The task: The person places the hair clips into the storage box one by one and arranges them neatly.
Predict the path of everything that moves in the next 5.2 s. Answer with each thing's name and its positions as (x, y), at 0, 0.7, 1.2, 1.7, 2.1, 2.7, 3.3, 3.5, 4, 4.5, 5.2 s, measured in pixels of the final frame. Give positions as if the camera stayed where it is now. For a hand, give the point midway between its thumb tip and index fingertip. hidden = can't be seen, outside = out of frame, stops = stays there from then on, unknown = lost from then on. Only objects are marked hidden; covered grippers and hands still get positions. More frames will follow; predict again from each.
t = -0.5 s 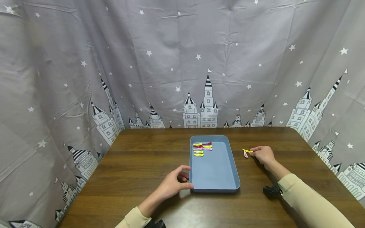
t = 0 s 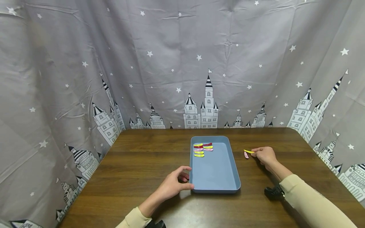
yellow hair clip: (249, 151) (245, 148) (240, 145) (233, 143) (227, 142) (219, 143) (214, 146) (213, 147) (210, 147) (209, 149) (208, 151)
right hand: (244, 154) (240, 149) (236, 146) (229, 144) (223, 143) (214, 144) (210, 146) (209, 147) (207, 147) (204, 150) (204, 151)

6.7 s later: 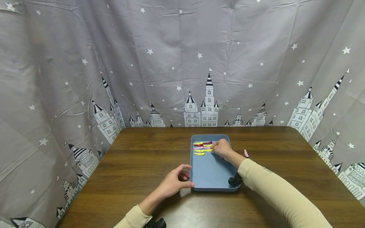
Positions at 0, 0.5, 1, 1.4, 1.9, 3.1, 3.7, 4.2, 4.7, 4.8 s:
right hand: (204, 150) (205, 147) (212, 143) (222, 142) (231, 144) (239, 154) (239, 156) stops

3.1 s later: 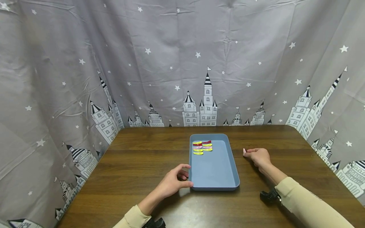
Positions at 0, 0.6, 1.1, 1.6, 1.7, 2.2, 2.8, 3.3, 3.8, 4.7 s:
pink hair clip: (245, 151) (244, 152) (244, 152) (244, 152) (244, 152) (244, 153) (243, 148) (239, 143) (232, 140) (216, 141)
right hand: (238, 153) (238, 155) (239, 155) (240, 156) (240, 156) (240, 156) (239, 150) (236, 145) (228, 141) (213, 142)

